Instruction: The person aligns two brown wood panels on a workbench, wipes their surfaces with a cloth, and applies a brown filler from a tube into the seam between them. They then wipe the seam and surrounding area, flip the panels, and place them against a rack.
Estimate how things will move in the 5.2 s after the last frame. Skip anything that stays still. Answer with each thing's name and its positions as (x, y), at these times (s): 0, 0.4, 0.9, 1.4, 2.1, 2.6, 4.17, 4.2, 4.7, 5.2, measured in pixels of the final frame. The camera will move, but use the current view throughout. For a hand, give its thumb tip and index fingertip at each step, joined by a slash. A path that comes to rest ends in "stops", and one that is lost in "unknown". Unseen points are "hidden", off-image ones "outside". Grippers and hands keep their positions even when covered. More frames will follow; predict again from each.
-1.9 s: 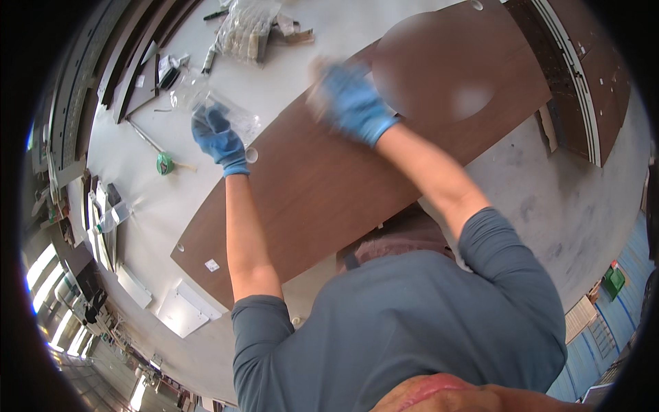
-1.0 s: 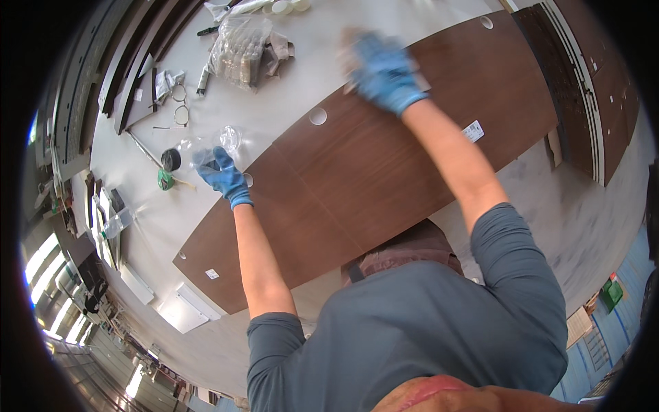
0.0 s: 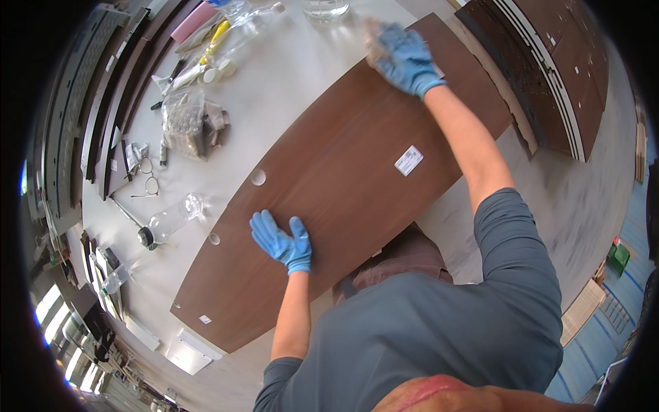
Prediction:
beige wiping cloth: (391, 49) (438, 31) (424, 22) (337, 87) (485, 109) (359, 89) (406, 197) (390, 205) (397, 186) (298, 269)
left hand: (296, 217)/(264, 211) (291, 220)/(261, 214) (287, 223)/(258, 216) (288, 222)/(257, 214) (287, 219)/(258, 212) (283, 220)/(254, 213) (262, 238)/(248, 222) (257, 246)/(244, 230) (265, 267)/(240, 261) (263, 268)/(238, 261)
right hand: (373, 54)/(377, 34) (413, 31)/(419, 11) (402, 21)/(403, 10) (309, 108)/(299, 86) (474, 129)/(482, 107) (346, 102)/(342, 84) (375, 213)/(382, 194) (373, 215)/(381, 197) (383, 208)/(388, 180) (302, 291)/(286, 278)

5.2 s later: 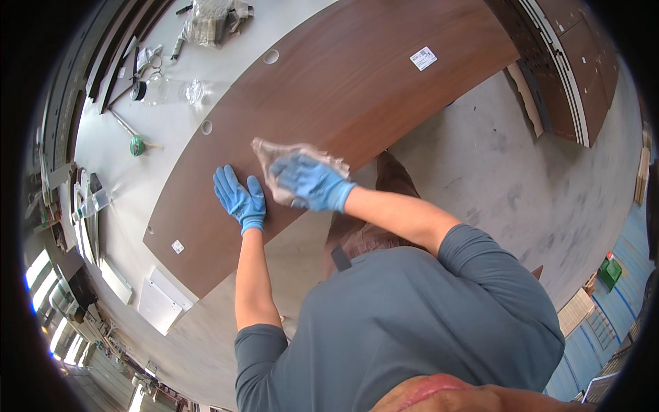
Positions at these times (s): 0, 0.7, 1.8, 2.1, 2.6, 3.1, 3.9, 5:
beige wiping cloth: (293, 168) (358, 30) (232, 239) (261, 212) (191, 286) (144, 247) (148, 231) (274, 77)
left hand: (252, 177)/(226, 166) (253, 182)/(227, 170) (197, 290)/(199, 285) (192, 297)/(200, 286) (202, 318)/(208, 300) (212, 295)/(226, 278) (210, 284)/(222, 273) (207, 289)/(218, 279)
right hand: (294, 196)/(277, 177) (336, 45)/(337, 19) (261, 255)/(237, 251) (286, 232)/(264, 219) (211, 298)/(195, 296) (149, 246)/(137, 235) (164, 234)/(153, 223) (262, 72)/(274, 41)

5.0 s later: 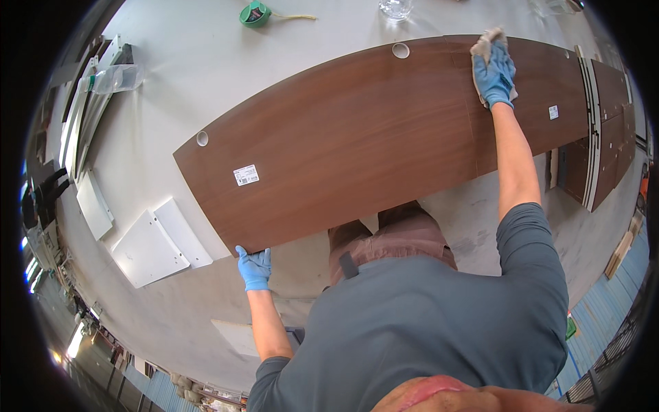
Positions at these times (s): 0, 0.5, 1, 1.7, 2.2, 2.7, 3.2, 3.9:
beige wiping cloth: (490, 62) (257, 211) (487, 105) (518, 120) (477, 62) (513, 13) outside (529, 23)
left hand: (234, 244)/(249, 234) (237, 240)/(252, 231) (235, 239)/(250, 230) (256, 206)/(230, 222) (459, 86)/(438, 54) (454, 76)/(434, 47) (455, 78)/(436, 47) unknown
right hand: (475, 47)/(491, 33) (256, 233)/(238, 225) (478, 94)/(493, 82) (510, 118)/(529, 102) (462, 75)/(465, 53) (506, 16)/outside outside outside

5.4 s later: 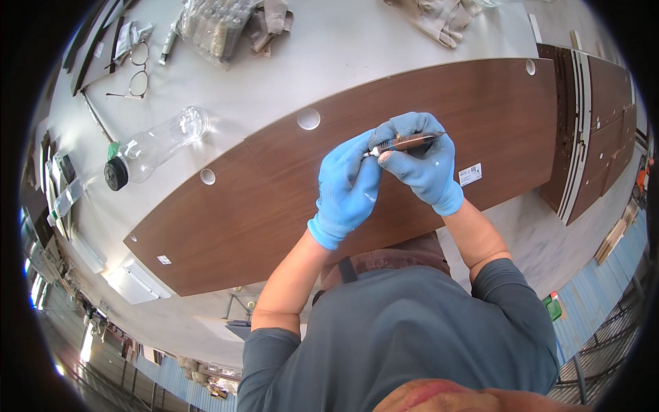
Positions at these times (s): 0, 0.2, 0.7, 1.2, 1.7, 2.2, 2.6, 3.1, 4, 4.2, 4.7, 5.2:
brown filler tube: (406, 143) (416, 142) (423, 113) (480, 77) (426, 98) (419, 96) (419, 97) (420, 98) (429, 95) (435, 89) (423, 139) (427, 150)
left hand: (378, 158)/(380, 134) (381, 155)/(384, 140) (390, 134)/(390, 141) (346, 126)/(360, 148) (339, 131)/(344, 134) (342, 130)/(345, 133) (342, 130)/(346, 132) (342, 129)/(346, 132) (341, 129)/(345, 132) (339, 126)/(343, 132) (371, 153)/(371, 141) (376, 167)/(380, 153)
right hand: (379, 156)/(396, 137) (393, 155)/(404, 138) (410, 118)/(400, 109) (475, 65)/(462, 61) (400, 96)/(412, 87) (397, 94)/(407, 81) (397, 95)/(406, 82) (396, 96)/(406, 82) (405, 94)/(416, 82) (411, 87)/(421, 75) (398, 151)/(400, 124) (404, 162)/(404, 138)

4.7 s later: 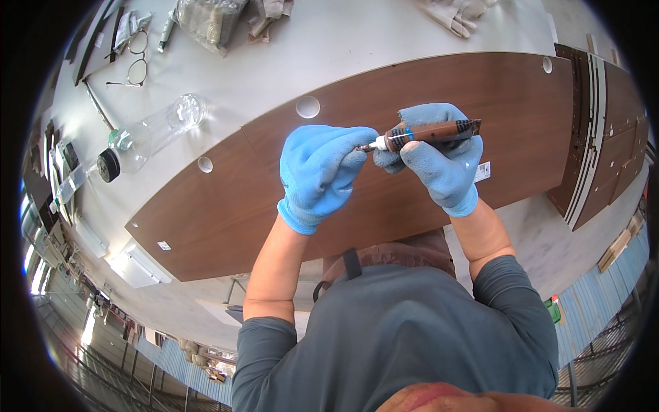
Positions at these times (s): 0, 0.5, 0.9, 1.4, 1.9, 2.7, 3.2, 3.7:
brown filler tube: (428, 134) (431, 146) (426, 133) (392, 92) (406, 101) (430, 63) (418, 68) (477, 63)
left hand: (370, 147)/(370, 134) (376, 161)/(380, 147) (367, 160)/(382, 145) (354, 133)/(362, 130) (385, 137)/(389, 142) (312, 92)/(301, 75) stops
right hand: (400, 146)/(403, 116) (406, 159)/(407, 132) (406, 144)/(398, 122) (415, 109)/(408, 105) (396, 107)/(399, 96) (417, 56)/(417, 56) (405, 65)/(409, 60) (464, 50)/(467, 54)

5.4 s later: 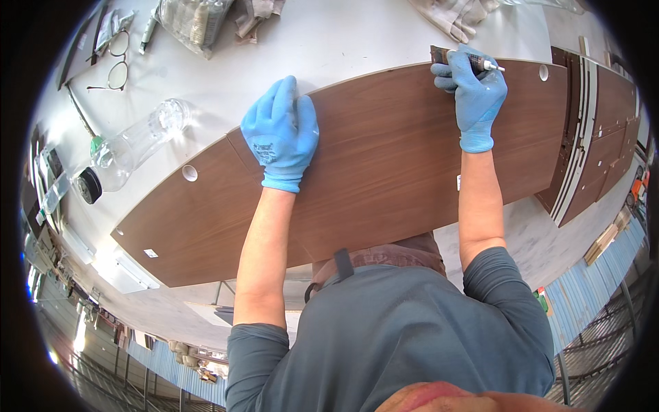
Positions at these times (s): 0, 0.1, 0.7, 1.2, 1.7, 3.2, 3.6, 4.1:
beige wiping cloth: (454, 15) (454, 15) (454, 15) (454, 15) outside outside stops
brown filler tube: (463, 60) (443, 58) (414, 24) outside hidden hidden hidden hidden
long brown joined wood panels: (303, 181) (303, 181) (303, 181) (303, 181) (303, 181) (323, 185) (319, 175) (317, 173)
left hand: (305, 98)/(293, 80) (304, 98)/(292, 80) (305, 97)/(294, 79) (307, 97)/(296, 78) (307, 95)/(296, 78) (328, 221)/(335, 204) stops
right hand: (451, 49)/(452, 50) (432, 50)/(433, 51) (397, 22)/(399, 22) outside outside (522, 87)/(536, 71) (427, 54)/(403, 43) (406, 48)/(388, 46)

